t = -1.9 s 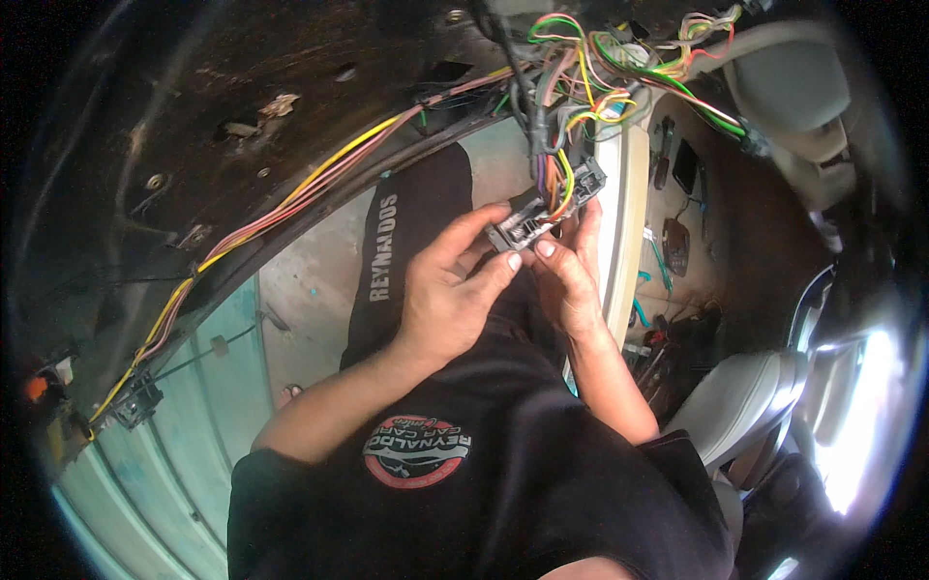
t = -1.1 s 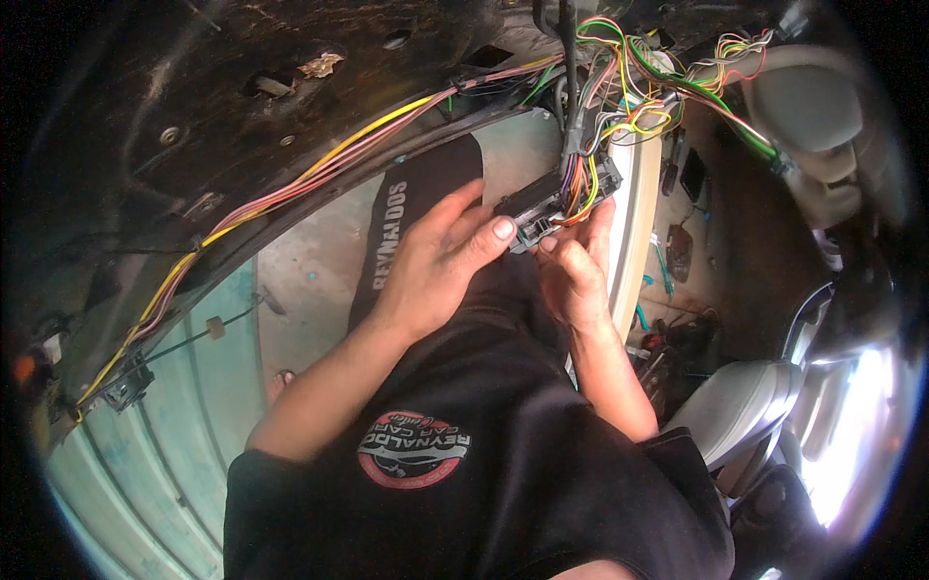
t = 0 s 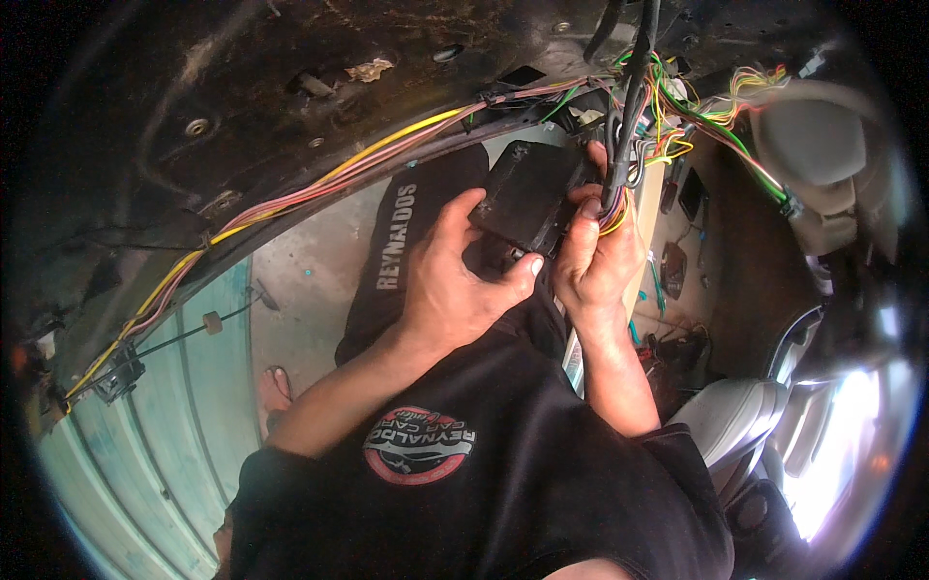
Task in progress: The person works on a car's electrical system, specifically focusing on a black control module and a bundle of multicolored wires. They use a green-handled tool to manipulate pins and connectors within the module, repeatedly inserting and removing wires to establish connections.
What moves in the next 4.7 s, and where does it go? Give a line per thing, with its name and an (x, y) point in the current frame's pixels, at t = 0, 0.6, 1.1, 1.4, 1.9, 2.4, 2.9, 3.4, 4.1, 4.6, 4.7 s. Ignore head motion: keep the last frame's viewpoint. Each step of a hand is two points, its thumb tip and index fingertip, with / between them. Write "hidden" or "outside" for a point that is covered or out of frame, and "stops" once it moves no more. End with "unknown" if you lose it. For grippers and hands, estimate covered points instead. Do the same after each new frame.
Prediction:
black control module: (528, 197) (531, 201) (525, 185) (545, 192) (578, 196) (569, 192) (573, 195) (555, 203) (537, 224) (503, 215) (501, 206)
multicolored wire bundle: (615, 191) (616, 200) (617, 190) (617, 189) (622, 221) (623, 225) (623, 221) (593, 207) (591, 202) (579, 195) (577, 195)
left hand: (522, 264)/(480, 192) (546, 271)/(484, 187) (534, 256)/(462, 167) (542, 258)/(479, 184) (556, 232)/(551, 218) (551, 227)/(551, 211) (548, 231)/(542, 218) (527, 224)/(530, 223) (511, 248)/(515, 223) (499, 263)/(496, 180) (493, 256)/(494, 173)
right hand: (574, 205)/(588, 174) (585, 208)/(580, 193) (577, 207)/(602, 182) (580, 200)/(595, 179) (579, 240)/(605, 206) (578, 245)/(597, 227) (577, 247)/(597, 224) (561, 244)/(571, 225) (579, 237)/(568, 223) (549, 238)/(544, 230) (553, 236)/(547, 227)

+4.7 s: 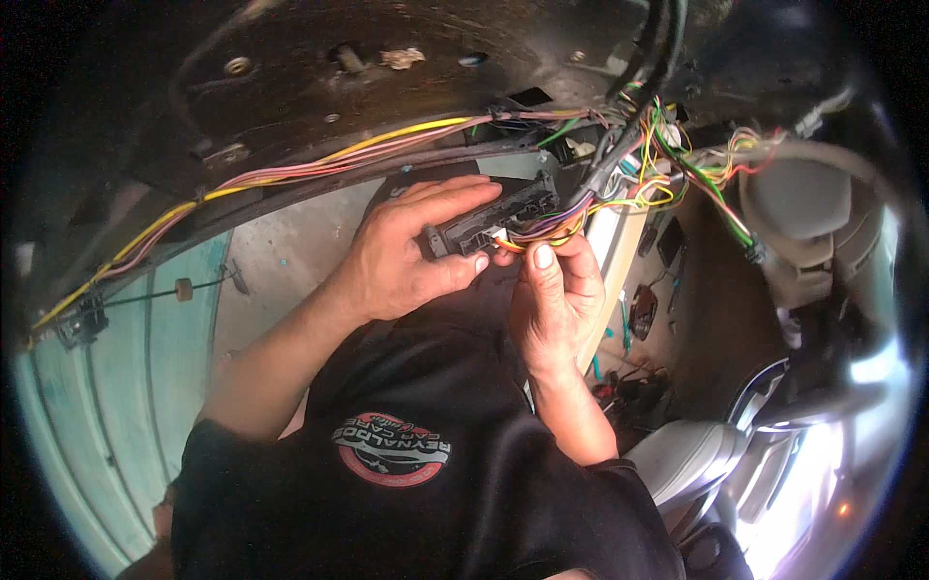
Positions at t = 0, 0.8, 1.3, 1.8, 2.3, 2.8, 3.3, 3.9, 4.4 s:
black control module: (488, 217) (487, 223) (496, 231) (520, 237) (521, 233) (509, 233) (517, 244) (506, 249) (508, 245)
multicolored wire bundle: (562, 216) (563, 215) (566, 223) (575, 236) (570, 235) (615, 222) (608, 224) (615, 205) (632, 191)
left hand: (472, 265)/(485, 187) (473, 268)/(486, 191) (470, 286)/(489, 211) (499, 238)/(494, 220) (501, 239)/(500, 227) (506, 241)/(470, 165) (506, 318)/(489, 165) (503, 311)/(482, 179) (513, 304)/(473, 175)
right hand: (534, 252)/(529, 243) (528, 253)/(529, 252) (536, 262)/(543, 260) (570, 272)/(559, 243) (563, 269)/(556, 249) (608, 242)/(590, 237) (607, 237)/(579, 232) (635, 224)/(587, 186) (658, 208)/(611, 175)

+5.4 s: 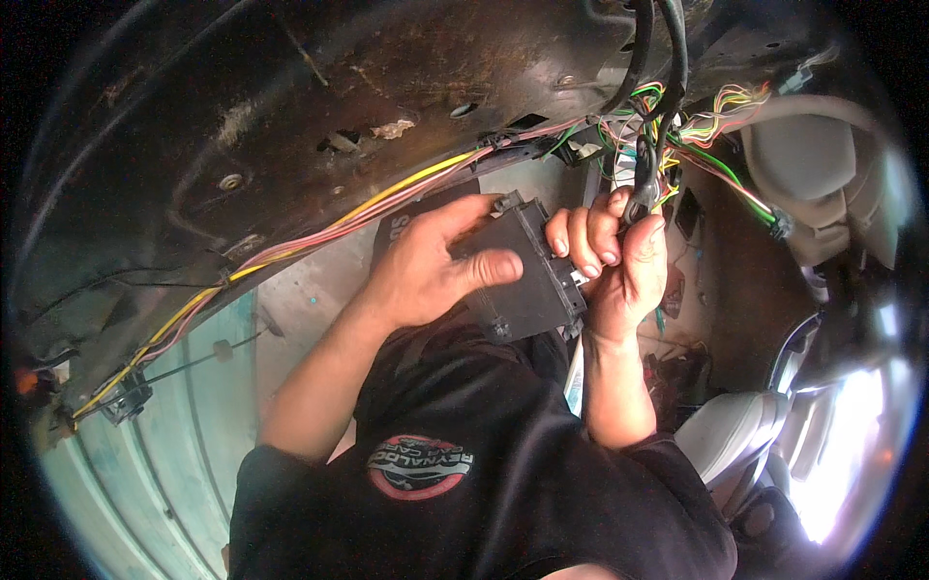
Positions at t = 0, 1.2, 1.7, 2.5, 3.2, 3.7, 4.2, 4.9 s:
black control module: (523, 275) (559, 301) (549, 332) (534, 333) (521, 316) (498, 279) (470, 256) (473, 257)
multicolored wire bundle: (637, 206) (619, 209) (582, 218) (567, 223) (561, 235) (583, 211) (602, 180) (619, 168)
left hand: (519, 265)/(505, 210) (502, 288)/(531, 253) (503, 329)/(523, 291) (494, 331)/(509, 295) (490, 317)/(499, 278) (486, 298)/(469, 235) (492, 302)/(430, 191) (491, 304)/(434, 189)
right hand: (674, 227)/(619, 200) (666, 216)/(604, 206) (626, 213)/(574, 217) (594, 221)/(554, 209) (525, 350)/(548, 300) (563, 212)/(545, 204) (602, 186)/(547, 223) (629, 172)/(573, 206)

